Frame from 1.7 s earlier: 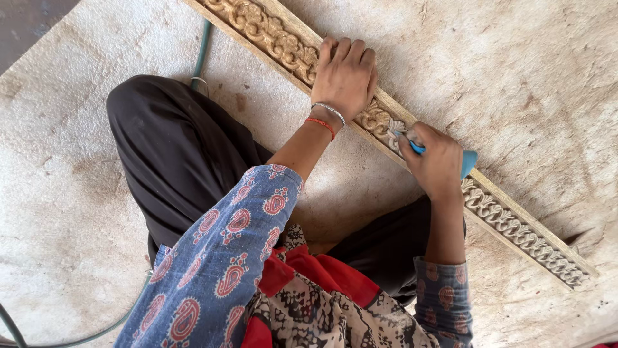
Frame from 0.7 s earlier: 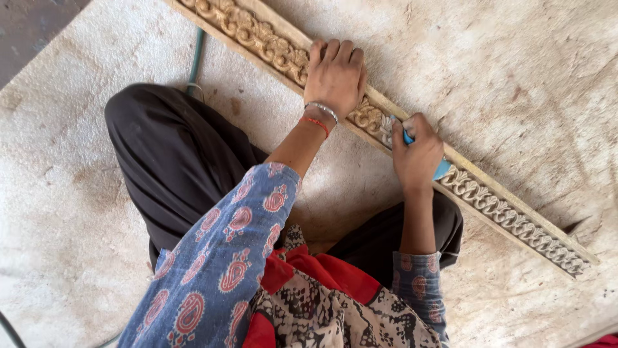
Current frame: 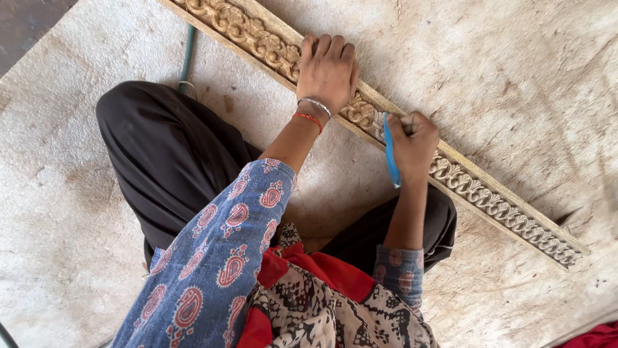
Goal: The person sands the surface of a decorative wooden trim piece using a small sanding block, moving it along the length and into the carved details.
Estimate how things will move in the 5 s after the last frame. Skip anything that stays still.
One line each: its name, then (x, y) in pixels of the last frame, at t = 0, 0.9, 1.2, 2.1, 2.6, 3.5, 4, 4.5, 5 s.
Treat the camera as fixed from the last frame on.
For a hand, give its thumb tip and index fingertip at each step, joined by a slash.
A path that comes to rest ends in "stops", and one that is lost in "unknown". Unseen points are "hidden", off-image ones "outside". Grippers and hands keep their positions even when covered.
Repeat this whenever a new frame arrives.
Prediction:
folded blue sandpaper: (391, 153) (383, 147) (444, 136) (436, 146) (426, 156) (440, 167) (421, 153) (426, 161) (417, 140)
right hand: (391, 116)/(397, 132) (387, 110)/(393, 124) (381, 115)/(394, 123) (373, 133)/(382, 130) (374, 130)/(384, 132) (379, 142)/(385, 140) (371, 136)/(365, 128) (384, 141)/(373, 133) (365, 126)/(365, 122)

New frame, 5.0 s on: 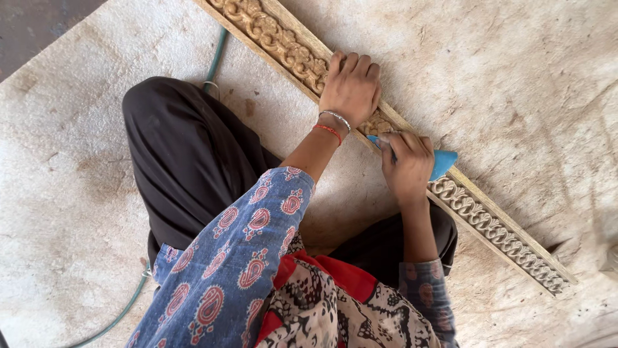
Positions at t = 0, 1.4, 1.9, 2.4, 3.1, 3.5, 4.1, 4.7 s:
folded blue sandpaper: (433, 160) (430, 184) (426, 179) (429, 180) (447, 163) (440, 144) (451, 150) (437, 155)
left hand: (378, 81)/(370, 76) (373, 147)/(380, 134) (370, 140)/(370, 141) (394, 202)/(397, 193) (368, 69)/(360, 65) stops
right hand: (383, 143)/(383, 140) (444, 164)/(443, 166) (440, 160)/(438, 165) (444, 161)/(443, 164) (392, 139)/(402, 141) (383, 134)/(391, 136) (391, 140)/(397, 139) (384, 133)/(394, 133)

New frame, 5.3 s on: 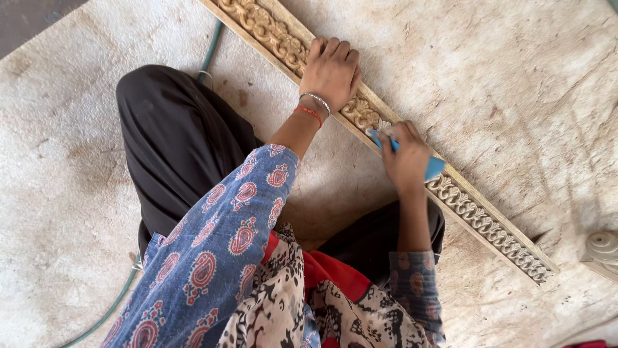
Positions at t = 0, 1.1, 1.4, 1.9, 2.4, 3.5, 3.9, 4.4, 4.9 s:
folded blue sandpaper: (423, 162) (435, 136) (438, 130) (455, 133) (429, 158) (424, 160) (430, 157) (410, 164) (379, 140)
right hand: (380, 132)/(390, 137) (377, 135)/(381, 135) (380, 134)/(376, 131) (396, 118)/(397, 115) (380, 141)/(380, 137) (378, 139)/(375, 136) (379, 135)/(381, 138) (372, 141)/(380, 142) (367, 133)/(372, 136)

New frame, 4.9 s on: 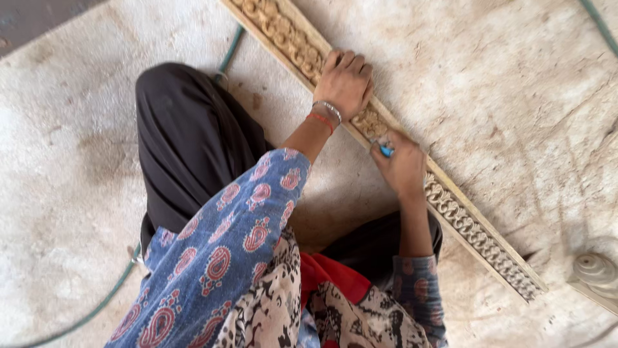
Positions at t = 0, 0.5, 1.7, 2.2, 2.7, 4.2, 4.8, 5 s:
folded blue sandpaper: (388, 152) (409, 154) (392, 146) (392, 139) (390, 128) (338, 101) (334, 112) (329, 104)
left hand: (370, 81)/(362, 74) (370, 83)/(363, 76) (370, 80)/(361, 75) (369, 81)/(362, 76) (369, 82)/(362, 78) (375, 128)/(390, 123) (376, 133)/(380, 124) (376, 131)/(372, 126)
right hand: (377, 144)/(382, 147) (372, 142)/(376, 134) (378, 133)/(384, 136) (375, 125)/(382, 126) (383, 107)/(385, 110) (427, 141)/(427, 138) stops

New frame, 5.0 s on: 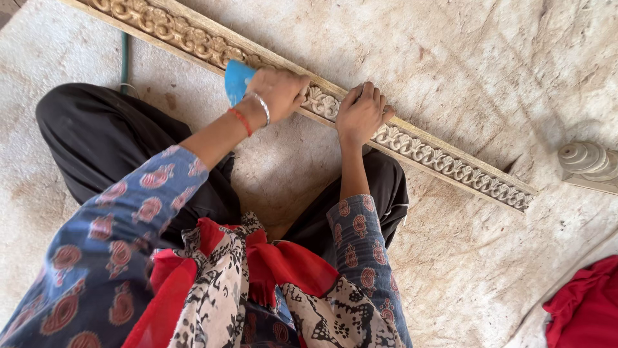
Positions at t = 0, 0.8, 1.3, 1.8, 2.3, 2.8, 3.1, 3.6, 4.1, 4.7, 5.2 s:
folded blue sandpaper: (241, 83) (238, 91) (247, 87) (245, 84) (240, 87) (233, 99) (246, 89) (244, 66) (244, 75) (264, 80) (261, 88)
left hand: (300, 97)/(295, 92) (300, 96)/(296, 90) (304, 93)/(300, 84) (301, 94)/(300, 83) (303, 94)/(296, 85) (296, 91)/(289, 86) (302, 88)/(297, 87) (300, 89)/(307, 82) (293, 101)/(297, 93) (303, 104)/(299, 95) (305, 102)/(303, 96)

